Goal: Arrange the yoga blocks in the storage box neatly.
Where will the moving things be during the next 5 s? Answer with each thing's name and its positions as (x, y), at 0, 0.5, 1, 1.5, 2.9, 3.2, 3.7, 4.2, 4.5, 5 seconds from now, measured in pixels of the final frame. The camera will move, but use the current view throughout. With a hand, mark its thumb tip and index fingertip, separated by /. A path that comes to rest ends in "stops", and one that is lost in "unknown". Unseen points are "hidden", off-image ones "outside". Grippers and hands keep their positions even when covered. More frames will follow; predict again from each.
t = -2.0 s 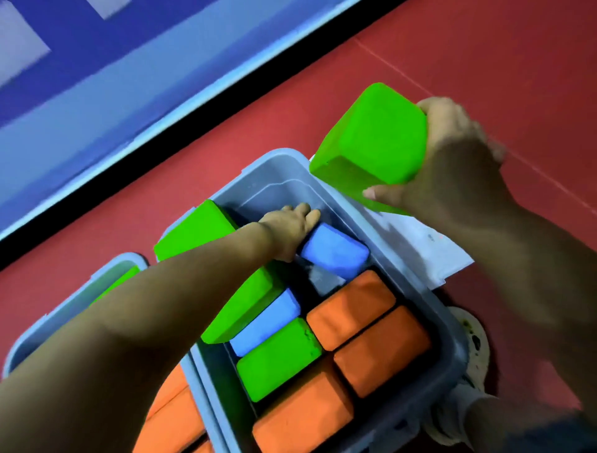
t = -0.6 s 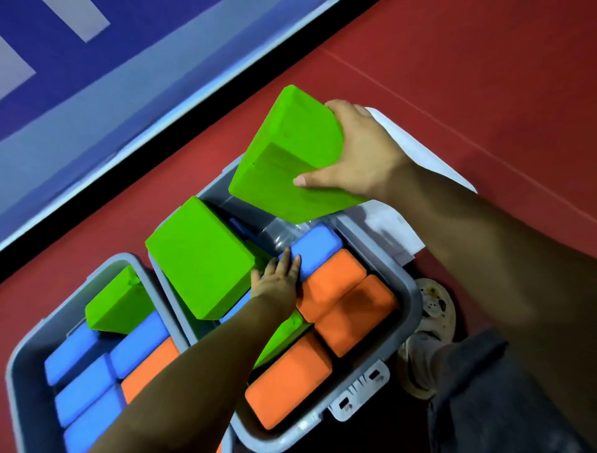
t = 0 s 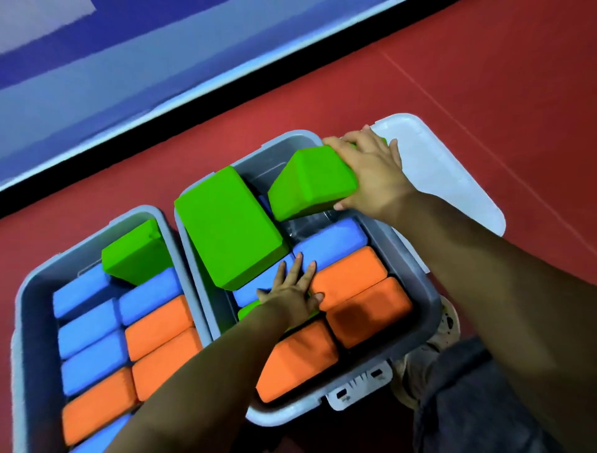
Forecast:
green yoga block: (315, 179) (307, 201) (322, 212) (306, 221) stops
green yoga block: (230, 227) (230, 227) (230, 227) (230, 227) (232, 187) (266, 185) (253, 161) (263, 176) (262, 173) (279, 175)
left hand: (323, 295)/(314, 262) (326, 283)/(316, 261) (330, 290)/(317, 261) (284, 340)/(275, 305) (289, 353)/(271, 303) (289, 353)/(271, 303) (288, 352)/(270, 300) (288, 353)/(270, 300) (284, 353)/(271, 299) (283, 355)/(272, 302)
right hand: (335, 207)/(325, 136) (311, 223)/(285, 174) (292, 226)/(294, 201) (289, 187)/(302, 184) (245, 213)/(279, 184) (304, 195)/(280, 147) (286, 163)/(242, 117) (275, 173)/(235, 152) (264, 169)/(229, 150) (277, 206)/(260, 152)

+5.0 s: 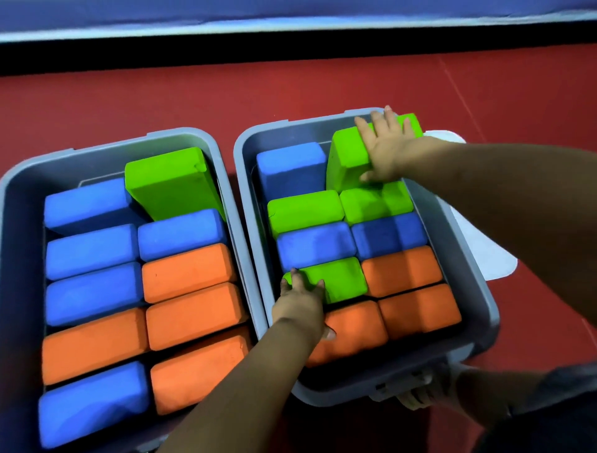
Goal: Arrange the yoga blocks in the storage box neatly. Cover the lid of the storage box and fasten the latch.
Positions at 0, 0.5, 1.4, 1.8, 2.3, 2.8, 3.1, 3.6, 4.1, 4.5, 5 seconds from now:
green yoga block: (371, 149) (372, 164) (364, 172) stops
white storage box lid: outside outside outside outside outside outside outside outside outside (21, 310) outside
left hand: (332, 335)/(322, 278) (313, 248)/(299, 216) (309, 239)/(288, 219) (308, 239)/(287, 220) (309, 238)/(285, 219) (308, 234)/(284, 212) (258, 272)/(231, 228) outside (32, 400)/(37, 406) (88, 380)/(105, 376) outside
right hand: (359, 181)/(360, 118) (343, 172)/(359, 135) (338, 185)/(351, 153) (334, 187)/(348, 155) (296, 187)/(296, 162) (324, 236)/(327, 208) (357, 289)/(366, 243) outside/(18, 362) outside outside outside

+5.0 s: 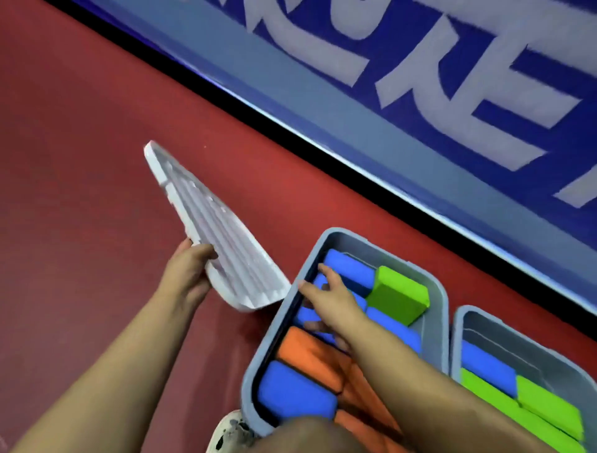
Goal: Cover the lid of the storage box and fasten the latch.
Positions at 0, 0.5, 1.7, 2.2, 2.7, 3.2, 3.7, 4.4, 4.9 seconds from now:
white storage box lid: (216, 234) (423, 309) (374, 354) (372, 351) (375, 351) (372, 350) (372, 347) (373, 341) (373, 341)
left hand: (217, 260)/(223, 235) (385, 413)/(418, 370) (280, 442)/(336, 432) (286, 442)/(337, 431) outside/(336, 433) outside/(336, 432) outside/(336, 431) (400, 373)/(390, 319) (344, 331)/(350, 293)
right hand: (298, 278)/(316, 262) (590, 418)/(531, 391) outside outside outside outside outside (442, 327)/(434, 343) (391, 266)/(410, 250)

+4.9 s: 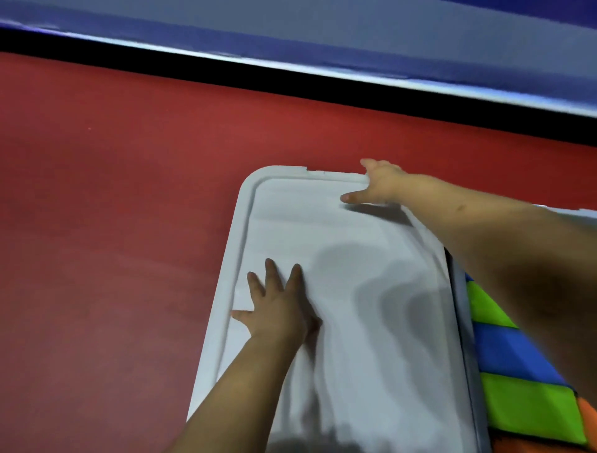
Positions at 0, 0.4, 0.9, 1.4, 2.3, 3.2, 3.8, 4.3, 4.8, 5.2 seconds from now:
left hand: (305, 313)/(298, 261) (292, 314)/(295, 262) (294, 313)/(295, 262) (289, 311)/(296, 262) outside outside outside outside outside/(548, 417) outside
right hand: (342, 198)/(365, 160) (349, 211)/(355, 156) (340, 191)/(351, 157) (332, 212)/(349, 169) outside outside outside outside outside outside

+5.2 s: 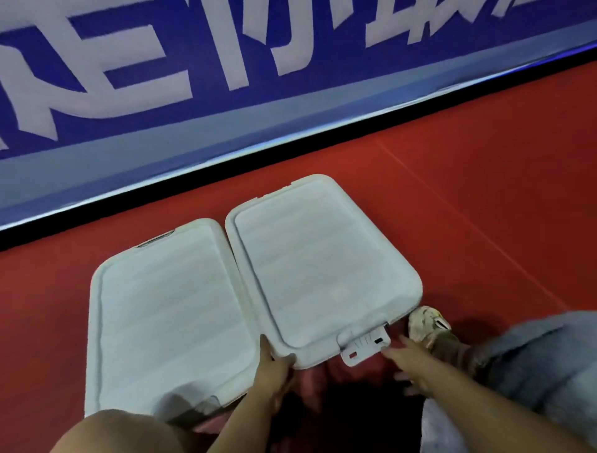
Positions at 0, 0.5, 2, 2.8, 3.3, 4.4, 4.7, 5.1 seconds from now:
left hand: (292, 360)/(261, 334) (296, 344)/(278, 322) (318, 381)/(317, 337) (314, 381)/(316, 335) (286, 291)/(267, 260) (274, 279)/(257, 245) stops
right hand: (377, 350)/(388, 341) (373, 316)/(373, 322) (370, 329)/(373, 327) (364, 314)/(369, 326) (344, 242)/(362, 227) (275, 185)/(288, 186) (270, 199)/(279, 189) (271, 207)/(283, 187)

